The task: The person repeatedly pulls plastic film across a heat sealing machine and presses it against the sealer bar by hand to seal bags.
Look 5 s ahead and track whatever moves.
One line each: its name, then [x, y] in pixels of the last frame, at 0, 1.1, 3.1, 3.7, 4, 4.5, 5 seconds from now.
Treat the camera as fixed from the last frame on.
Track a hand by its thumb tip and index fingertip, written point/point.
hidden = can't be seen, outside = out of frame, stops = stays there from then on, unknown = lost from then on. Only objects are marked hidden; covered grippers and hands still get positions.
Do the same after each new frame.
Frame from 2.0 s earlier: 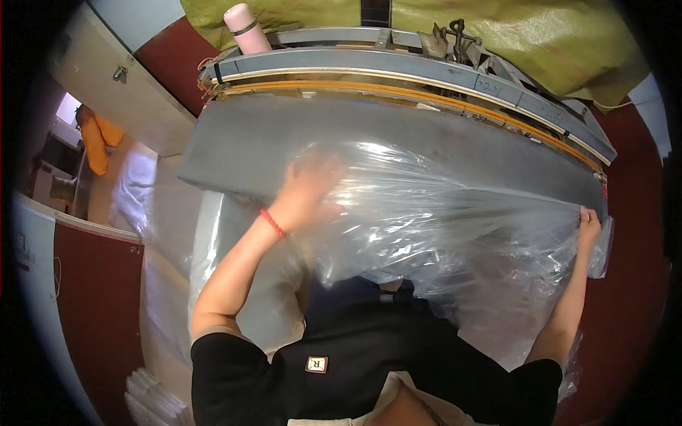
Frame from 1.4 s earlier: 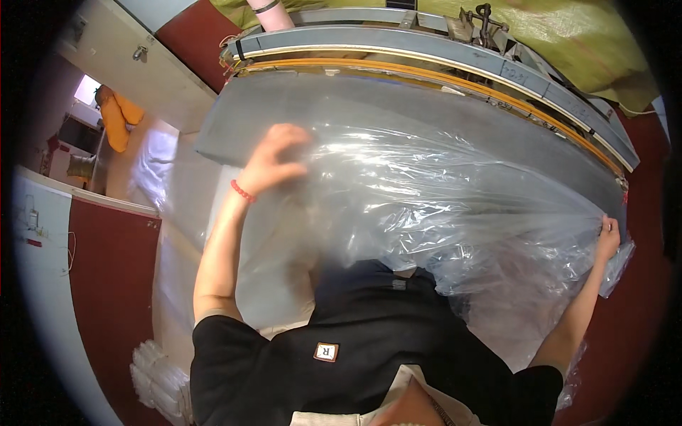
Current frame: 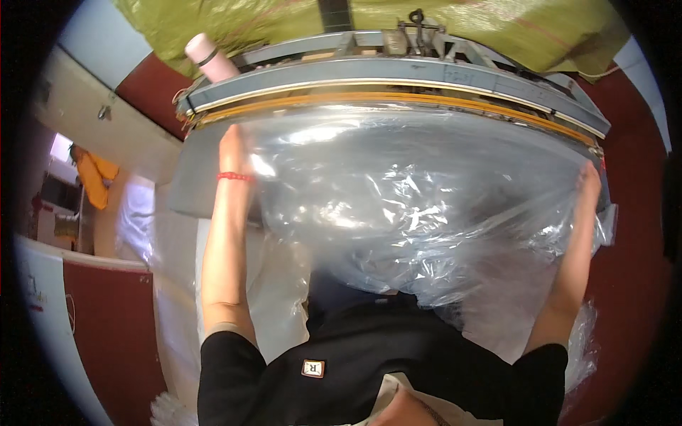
clear plastic bag: [410, 202] [431, 189] [404, 349] [404, 349] [404, 349] [404, 349] hidden
clear plastic bag: hidden hidden [229, 290] [218, 315] [214, 312] [296, 293] [394, 299]
left hand: [239, 126]/[247, 125] [231, 114]/[229, 111] [211, 253]/[209, 249] [299, 298]/[299, 296] [343, 317]/[340, 314] [317, 229]/[312, 226] [269, 266]/[271, 256]
right hand: [586, 164]/[581, 164] [591, 140]/[595, 137] [599, 220]/[603, 216] [341, 279]/[321, 254] [356, 296]/[346, 290] [438, 297]/[428, 275] [656, 236]/[656, 233]

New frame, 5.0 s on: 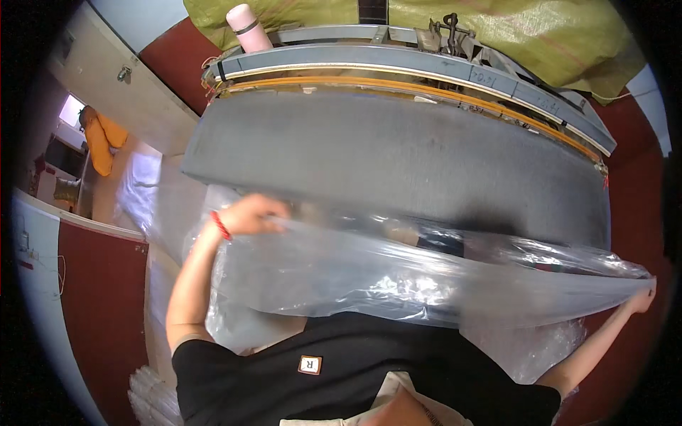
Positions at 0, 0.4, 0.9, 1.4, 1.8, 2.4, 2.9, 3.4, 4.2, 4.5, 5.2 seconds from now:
clear plastic bag: [405, 277] [358, 176] [362, 198] [428, 202] [410, 191] [355, 194] [364, 186] [369, 181] [352, 188] [420, 188] [420, 188]
clear plastic sheet: hidden hidden hidden hidden hidden hidden [236, 316] [237, 325] [197, 305] [222, 279] [460, 224]
left hand: [283, 231]/[287, 221] [129, 79]/[121, 77] [227, 122]/[216, 114] [265, 121]/[257, 105] [221, 126]/[213, 116] [164, 164]/[158, 155] [200, 348]/[200, 355] [207, 388]/[211, 388] [154, 271]/[158, 270] [266, 170]/[261, 166] [302, 121]/[303, 108]
right hand: [654, 258]/[655, 255] [605, 196]/[603, 197] [557, 182]/[559, 189] [640, 205]/[640, 204] [575, 197]/[586, 191] [561, 178]/[570, 170] unknown

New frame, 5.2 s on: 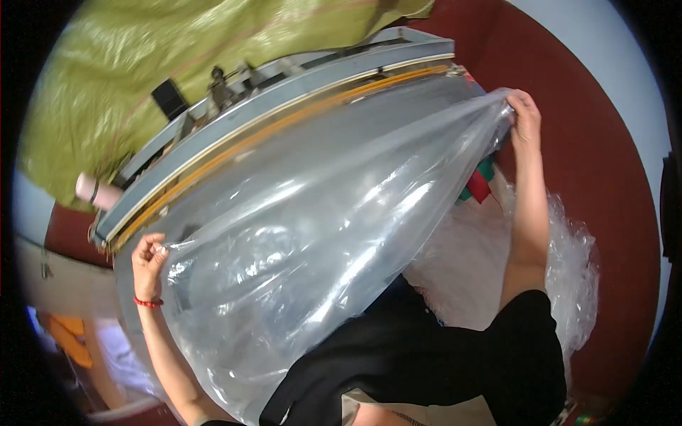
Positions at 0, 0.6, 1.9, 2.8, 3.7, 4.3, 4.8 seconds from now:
clear plastic bag: [309, 229] [318, 212] [319, 222] [312, 226] [260, 288] [271, 275] [286, 267]
clear plastic sheet: [320, 250] [334, 208] [323, 213] [316, 218] [235, 277] [255, 266] [269, 259]
left hand: [167, 251]/[162, 238] [144, 252]/[141, 247] [140, 259]/[141, 253] [139, 259]/[139, 253] [76, 310]/[74, 306] [167, 286]/[156, 274] [158, 268]/[155, 267]
right hand: [510, 97]/[509, 92] [456, 111]/[464, 92] [462, 128]/[466, 112] [453, 116]/[460, 118] [489, 102]/[492, 101] [502, 103]/[507, 103] [533, 106]/[532, 105]

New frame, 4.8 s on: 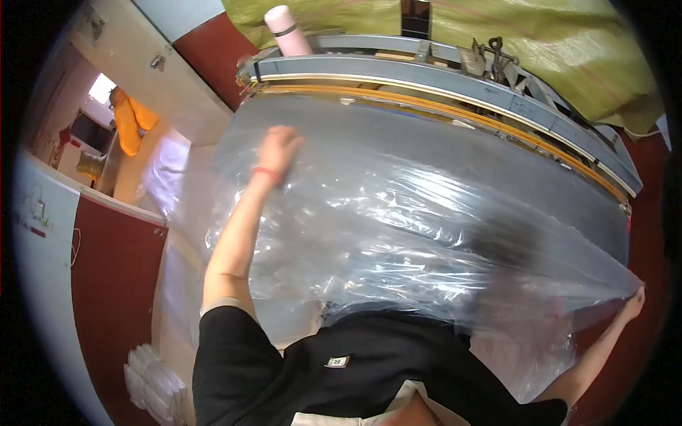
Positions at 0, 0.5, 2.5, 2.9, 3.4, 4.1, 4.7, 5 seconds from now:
clear plastic bag: [405, 234] [467, 211] [335, 243] [362, 273] [406, 240] [492, 270] [468, 253] [412, 243]
clear plastic sheet: [405, 218] [474, 199] [336, 228] [363, 263] [411, 227] [504, 276] [490, 285] [410, 254]
left hand: [296, 140]/[292, 137] [265, 100]/[267, 103] [259, 192]/[264, 189] [248, 215]/[255, 210] [246, 128]/[242, 119] [546, 224]/[542, 223] [407, 299]/[412, 302] [246, 210]/[250, 210]
right hand: [642, 286]/[641, 284] [623, 211]/[624, 212] [396, 157]/[402, 160] [642, 314]/[639, 313] [626, 267]/[625, 271] [625, 250]/[624, 253] stops

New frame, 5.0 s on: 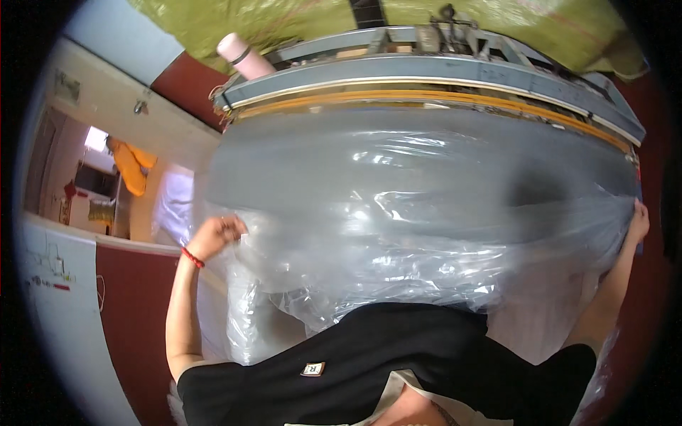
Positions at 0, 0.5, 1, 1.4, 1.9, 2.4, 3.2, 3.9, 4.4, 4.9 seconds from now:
clear plastic bag: [405, 240] [400, 221] [407, 216] [409, 212] [452, 192] [452, 187] [372, 226] [403, 258] [402, 240] [454, 246]
clear plastic sheet: [405, 250] [398, 205] [405, 199] [408, 190] [460, 173] [459, 170] [370, 210] [401, 247] [404, 229] [454, 261]
left hand: [239, 236]/[244, 235] [282, 141]/[282, 140] [297, 126]/[293, 122] [272, 113]/[271, 113] [251, 116]/[253, 119] [247, 115]/[250, 116] [239, 166]/[237, 163] [290, 264]/[290, 262] [184, 140]/[178, 139] [221, 142]/[216, 145]
right hand: [638, 201]/[639, 204] [643, 207]/[643, 209] [648, 221]/[646, 222] [653, 212]/[651, 212] [626, 152]/[624, 156] [631, 151]/[629, 152] [606, 128]/[613, 114] [598, 171]/[598, 173] [651, 219]/[652, 226] [634, 203]/[639, 210]

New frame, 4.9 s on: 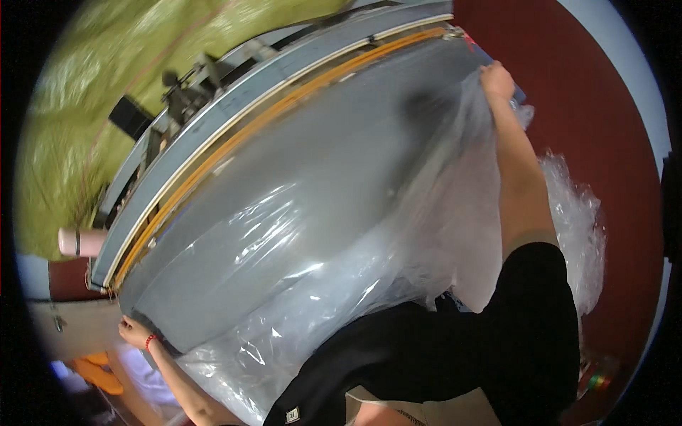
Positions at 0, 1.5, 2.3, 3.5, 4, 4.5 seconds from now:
clear plastic bag: [330, 266] [300, 276] [299, 272] [296, 228] [289, 228] [302, 270]
clear plastic sheet: [341, 277] [290, 263] [287, 261] [285, 208] [282, 208] [291, 256]
left hand: [124, 315]/[124, 319] [184, 393]/[171, 343] [191, 319]/[178, 308] [126, 262]/[129, 267] [126, 271]/[135, 269] [152, 277]/[158, 278]
right hand: [484, 68]/[494, 69] [483, 65]/[490, 66] [490, 63]/[496, 65] [423, 34]/[430, 40] [433, 31]/[438, 32] [526, 69]/[537, 72]

